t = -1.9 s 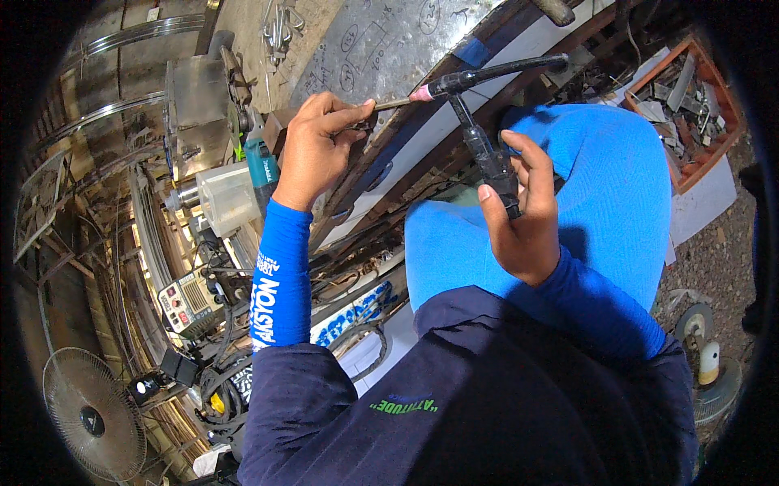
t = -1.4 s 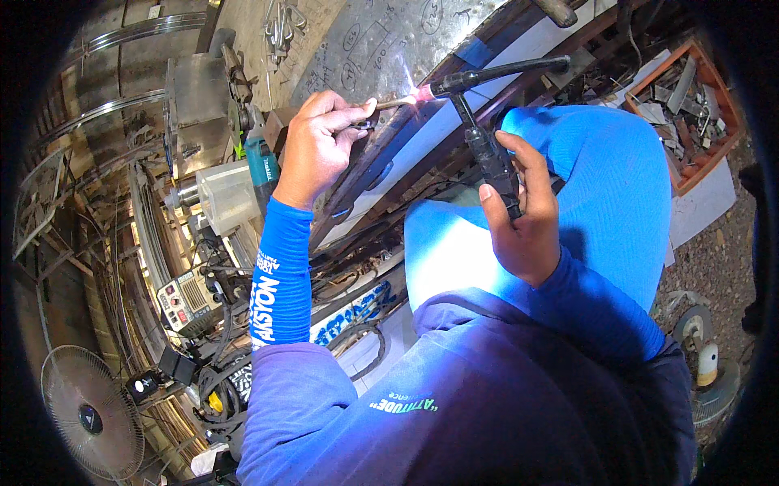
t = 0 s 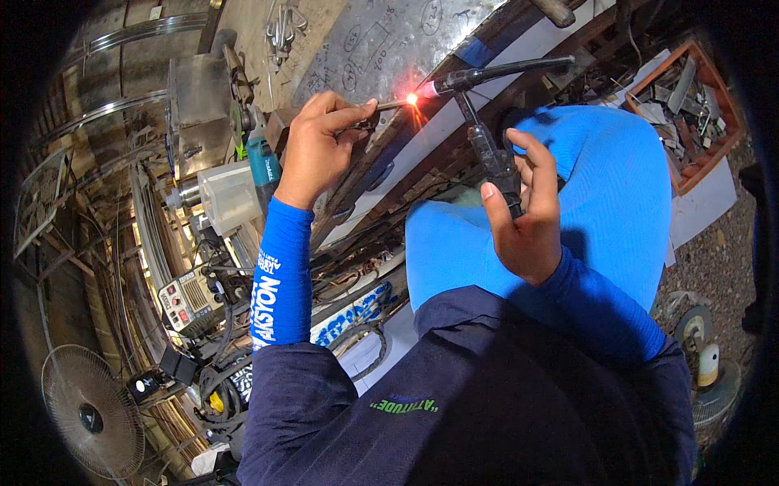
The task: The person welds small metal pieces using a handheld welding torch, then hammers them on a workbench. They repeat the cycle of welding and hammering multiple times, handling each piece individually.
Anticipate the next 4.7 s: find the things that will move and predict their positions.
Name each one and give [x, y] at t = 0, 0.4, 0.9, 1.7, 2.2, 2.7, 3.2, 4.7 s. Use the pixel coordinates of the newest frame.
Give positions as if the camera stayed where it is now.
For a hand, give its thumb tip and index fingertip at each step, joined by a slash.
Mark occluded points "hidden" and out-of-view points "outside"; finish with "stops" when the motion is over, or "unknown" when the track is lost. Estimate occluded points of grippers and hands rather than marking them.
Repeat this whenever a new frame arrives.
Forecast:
black TIG welding torch with pink nozzle: [478, 135] [480, 129] [483, 130] [475, 135] [482, 128] [678, 206] [687, 211] hidden
small metal rod piece: [388, 106] [388, 100] [389, 100] [384, 102] [387, 101] [395, 89] hidden [320, 123]
ball-peen hammer: [554, 10] [554, 10] [554, 10] [554, 10] [554, 10] [554, 10] [554, 10] [295, 138]
left hand: [355, 133]/[372, 103] [354, 130]/[372, 99] [352, 130]/[372, 97] [354, 129]/[369, 97] [353, 130]/[370, 98] [358, 120]/[374, 91] [409, 168]/[409, 157] [316, 138]/[325, 135]
right hand: [491, 187]/[511, 134] [492, 181]/[514, 125] [494, 184]/[513, 129] [488, 187]/[503, 134] [492, 178]/[518, 123] [691, 214]/[667, 177] [686, 218]/[698, 245] [320, 152]/[279, 134]

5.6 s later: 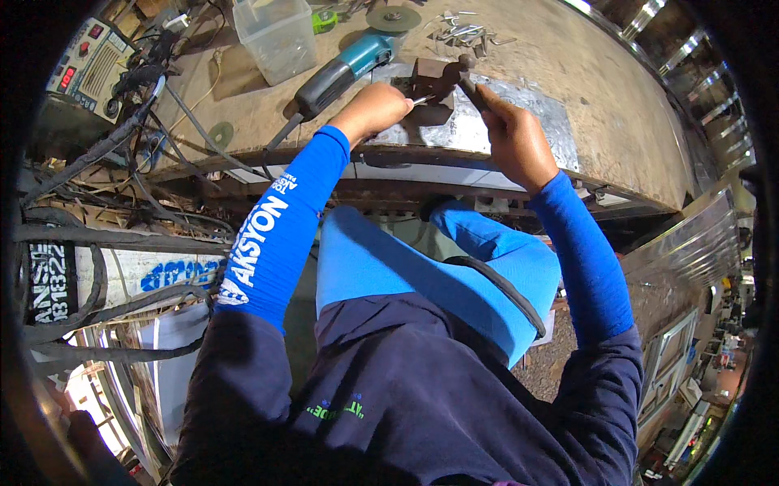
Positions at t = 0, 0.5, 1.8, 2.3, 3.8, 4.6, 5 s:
left hand: [412, 105]/[397, 114] [410, 105]/[397, 119] [408, 110]/[402, 107] [400, 119]/[403, 114] [394, 117]/[394, 114] [402, 100]/[397, 98] [413, 99]/[401, 98]

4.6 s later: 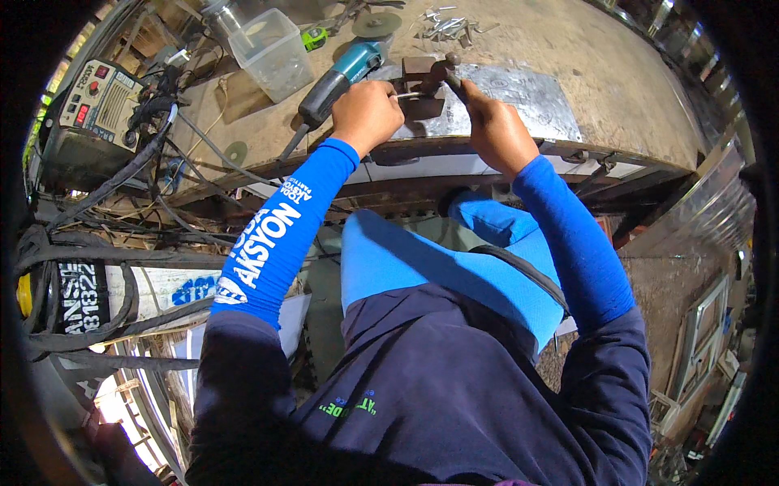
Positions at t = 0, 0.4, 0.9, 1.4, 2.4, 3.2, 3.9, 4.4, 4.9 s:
small metal rod piece: [407, 95] [412, 95] [408, 94] [409, 93] [385, 137] [460, 220] [486, 241] stops
ball-peen hammer: [458, 87] [459, 85] [462, 88] [455, 83] [540, 88] [536, 95] [533, 114] stops
left hand: [394, 99]/[390, 98] [404, 96]/[394, 98] [397, 96]/[395, 96] [397, 98]/[395, 94] [382, 145]/[385, 129] [462, 226]/[465, 213] [484, 247]/[489, 236] stops
right hand: [469, 106]/[462, 85] [472, 102]/[464, 76] [473, 108]/[466, 82] [473, 102]/[460, 73] [546, 100]/[543, 89] [537, 94]/[543, 91] [536, 98]/[539, 97] stops

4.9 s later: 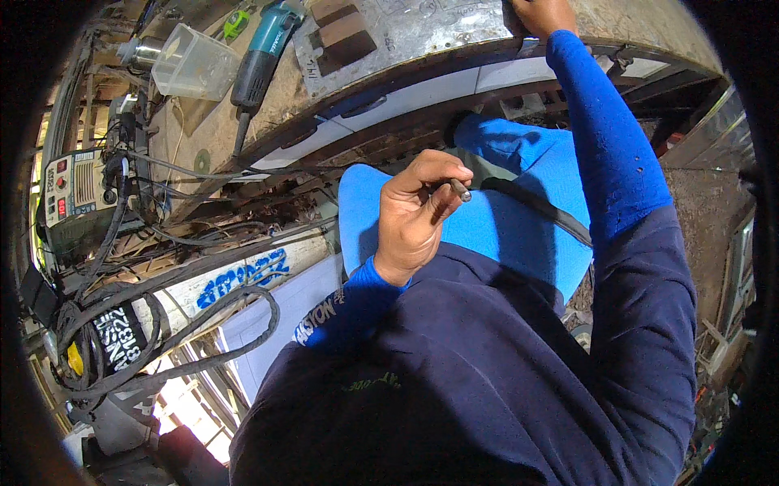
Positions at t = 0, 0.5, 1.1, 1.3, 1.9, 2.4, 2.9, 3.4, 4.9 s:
small metal rod piece: [460, 190] [460, 192] [364, 99] [323, 57] [337, 45] [332, 48] [337, 47] [336, 46] [321, 45]
ball-peen hammer: [512, 11] [511, 12] outside outside outside [373, 11] [375, 8] outside [456, 7]
left hand: [456, 196]/[463, 177] [453, 192]/[460, 173] [362, 108]/[358, 100] [325, 62]/[322, 62] [331, 51]/[324, 56] [329, 53]/[324, 56] [331, 63]/[333, 59] [325, 62]/[326, 58] [311, 61]/[311, 57]
right hand: outside outside outside outside [388, 2]/outside [384, 13]/outside [381, 11]/outside outside [455, 23]/[460, 5]

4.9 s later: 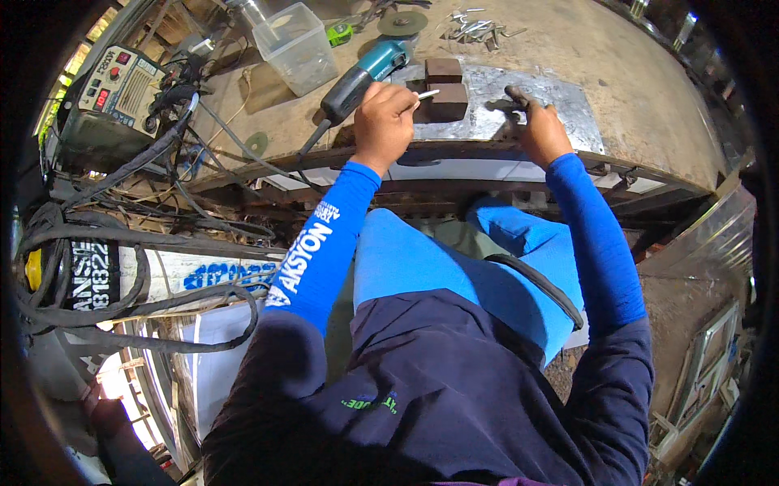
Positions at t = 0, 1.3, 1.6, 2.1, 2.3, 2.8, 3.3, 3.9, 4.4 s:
small metal rod piece: [425, 95] [427, 104] [424, 100] [426, 194] [442, 205] [455, 207] [468, 203] [467, 208] [467, 212]
ball-peen hammer: [525, 106] [475, 87] [492, 75] [565, 108] [565, 110] [559, 110] [568, 108] [588, 137] [588, 137]
left hand: [410, 103]/[413, 100] [425, 111]/[420, 109] [422, 108]/[418, 106] [412, 196]/[418, 188] [426, 205]/[431, 197] [439, 208]/[448, 197] [451, 215]/[458, 206] [414, 189]/[409, 183] [466, 203]/[463, 194]
right hand: [521, 120]/[529, 106] [477, 91]/[476, 88] [492, 78]/[493, 79] [565, 108]/[566, 107] [561, 108]/[564, 107] [559, 112]/[561, 106] [572, 107]/[572, 95] [575, 318]/[577, 325] [569, 293]/[574, 297]

